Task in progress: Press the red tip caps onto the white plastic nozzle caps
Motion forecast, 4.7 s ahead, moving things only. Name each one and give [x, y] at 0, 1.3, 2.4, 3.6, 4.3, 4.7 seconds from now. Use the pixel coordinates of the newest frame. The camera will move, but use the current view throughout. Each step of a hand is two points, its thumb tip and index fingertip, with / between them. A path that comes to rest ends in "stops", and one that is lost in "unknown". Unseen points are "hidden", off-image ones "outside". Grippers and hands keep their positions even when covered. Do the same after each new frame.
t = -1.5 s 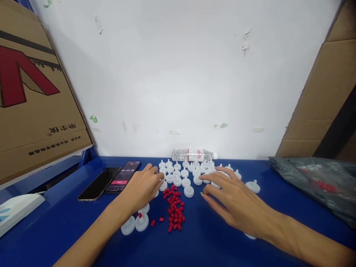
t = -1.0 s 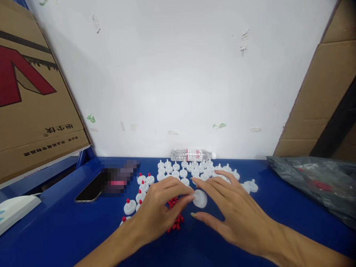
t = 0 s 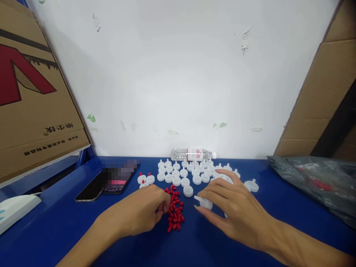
white plastic nozzle cap: [205, 202] [206, 209] [205, 203] [145, 168] [146, 170] [147, 172]
small red tip cap: hidden [195, 201] [195, 201] hidden hidden [147, 168]
small red tip cap: [152, 223] [152, 223] [152, 223] [152, 223] [152, 223] [162, 208]
left hand: [160, 212]/[164, 218] [198, 198]/[193, 196] [188, 200]/[193, 209] [134, 167]/[146, 167] [159, 204]/[158, 200] unknown
right hand: [201, 204]/[199, 200] [201, 210]/[203, 209] [206, 208]/[200, 205] [207, 204]/[194, 186] [196, 224]/[181, 197] [194, 222]/[181, 193]

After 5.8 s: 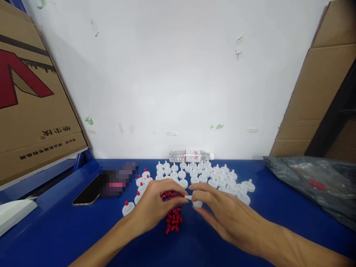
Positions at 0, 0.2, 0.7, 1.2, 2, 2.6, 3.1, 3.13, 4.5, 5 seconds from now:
white plastic nozzle cap: [196, 201] [199, 198] [196, 196] [196, 201] [159, 189] hidden hidden hidden hidden [151, 190]
white plastic nozzle cap: [195, 180] [195, 180] [195, 180] [195, 180] [195, 180] [195, 180] [200, 190] [200, 191] [201, 198] [199, 201]
small red tip cap: [183, 197] [185, 194] [186, 195] [187, 200] hidden hidden hidden hidden hidden [150, 185]
small red tip cap: hidden hidden hidden hidden hidden hidden [165, 192] [165, 192] [189, 196] [188, 199]
left hand: [188, 199]/[190, 198] [189, 197]/[189, 195] [190, 197]/[188, 199] [188, 202]/[190, 213] [157, 183]/[157, 188] [161, 183]/[162, 187] [164, 191]/[162, 197] [164, 192]/[162, 197] [187, 199]/[194, 197] [187, 200]/[194, 204]
right hand: [201, 208]/[189, 203] [204, 205]/[194, 198] [205, 206]/[194, 203] [208, 209]/[197, 213] [210, 194]/[194, 194] [204, 191]/[198, 176] [202, 202]/[195, 189] [202, 204]/[194, 189] [205, 206]/[197, 201] [207, 208]/[206, 218]

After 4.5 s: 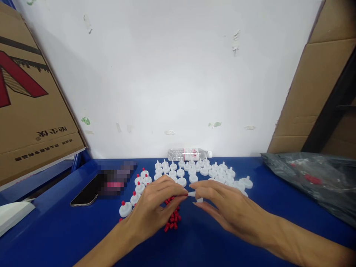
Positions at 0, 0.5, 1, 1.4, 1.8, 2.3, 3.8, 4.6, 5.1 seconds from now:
white plastic nozzle cap: [198, 196] [196, 199] [181, 198] [158, 208] hidden hidden hidden hidden [151, 210]
white plastic nozzle cap: [193, 179] [193, 179] [193, 179] [193, 179] [194, 189] [196, 192] [196, 194] [195, 201] [166, 173]
small red tip cap: hidden hidden hidden hidden hidden hidden [182, 188] [186, 197] [160, 173]
left hand: [185, 197]/[192, 195] [184, 198]/[191, 202] [173, 187]/[175, 195] [158, 195]/[154, 203] [157, 196]/[157, 198] [160, 197]/[159, 200] [181, 189]/[189, 187] [187, 195]/[189, 210] [164, 175]/[166, 176]
right hand: [202, 203]/[194, 199] [205, 206]/[203, 215] [198, 200]/[192, 190] [196, 196]/[191, 182] [196, 197]/[191, 196] [195, 201]/[192, 196] [198, 203]/[186, 186] [201, 208]/[193, 208] [203, 192]/[197, 183]

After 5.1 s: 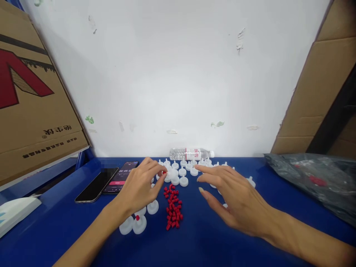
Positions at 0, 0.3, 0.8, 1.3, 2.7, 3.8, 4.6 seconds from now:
white plastic nozzle cap: [169, 172] [161, 180] [159, 182] [160, 183] hidden [157, 184] [157, 184]
white plastic nozzle cap: [213, 182] [213, 182] [213, 183] [211, 183] [207, 192] [205, 196] [198, 198]
small red tip cap: [162, 172] hidden hidden hidden hidden [156, 179] [156, 179]
small red tip cap: hidden hidden hidden hidden [166, 189] hidden [195, 195]
left hand: [166, 174]/[168, 175] [158, 176]/[159, 181] [155, 177]/[159, 182] [161, 178]/[162, 182] [164, 187]/[166, 190] [185, 199]/[198, 198] [188, 199]/[196, 203]
right hand: [206, 191]/[199, 182] [206, 190]/[198, 187] [212, 175]/[212, 179] [212, 182]/[214, 190] [200, 195]/[201, 191] [207, 205]/[187, 182] [206, 207]/[193, 204]

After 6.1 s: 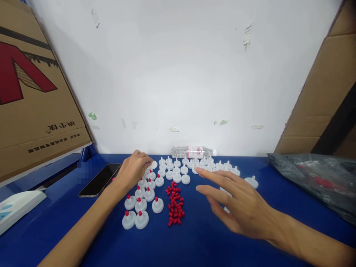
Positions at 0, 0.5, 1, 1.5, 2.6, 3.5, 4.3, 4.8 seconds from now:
white plastic nozzle cap: [161, 173] [161, 173] [161, 173] [162, 173] [202, 191] [202, 196] [202, 202] [173, 161]
small red tip cap: hidden hidden hidden hidden hidden [190, 193] [192, 198] [166, 160]
left hand: [150, 162]/[152, 164] [152, 165]/[156, 169] [163, 166]/[165, 167] [164, 169]/[164, 176] [186, 212]/[186, 208] [190, 194]/[194, 194] [190, 198]/[185, 212] [167, 162]/[169, 161]
right hand: [215, 195]/[198, 190] [214, 200]/[199, 196] [206, 192]/[198, 190] [204, 192]/[200, 192] [203, 196]/[197, 187] [203, 203]/[194, 190] [203, 207]/[192, 190] [200, 200]/[194, 180]

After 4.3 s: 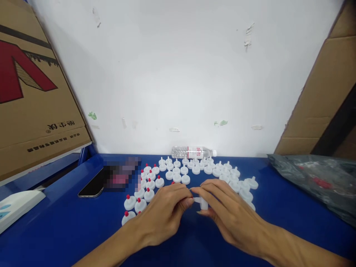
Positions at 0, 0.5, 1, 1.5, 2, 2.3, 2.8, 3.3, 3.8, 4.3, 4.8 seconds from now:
white plastic nozzle cap: [202, 202] [173, 161] [151, 164] hidden hidden hidden [148, 165] stops
white plastic nozzle cap: [162, 168] [162, 168] [162, 168] [162, 168] [162, 167] [173, 162] [212, 198] [214, 199] [214, 196] [214, 197] [215, 203]
small red tip cap: [192, 198] [166, 160] hidden hidden hidden hidden [148, 160] stops
small red tip cap: hidden hidden hidden hidden hidden hidden hidden hidden [191, 184] [201, 193] [203, 197]
left hand: [190, 198]/[185, 212] [167, 162]/[169, 161] [148, 161]/[147, 165] [160, 159]/[162, 164] [160, 161]/[163, 165] [169, 159]/[171, 161] [204, 193]/[204, 193] [181, 190]/[179, 189] [190, 186]/[196, 187] [200, 194]/[206, 193] [209, 203]/[204, 200]
right hand: [203, 207]/[192, 191] [200, 200]/[195, 180] [225, 188]/[222, 194] [222, 199]/[219, 206] [222, 205]/[219, 215] [221, 203]/[212, 196] [214, 204]/[205, 188] [217, 206]/[207, 188] [218, 202]/[208, 187] [217, 202]/[211, 190] [217, 212]/[212, 194]

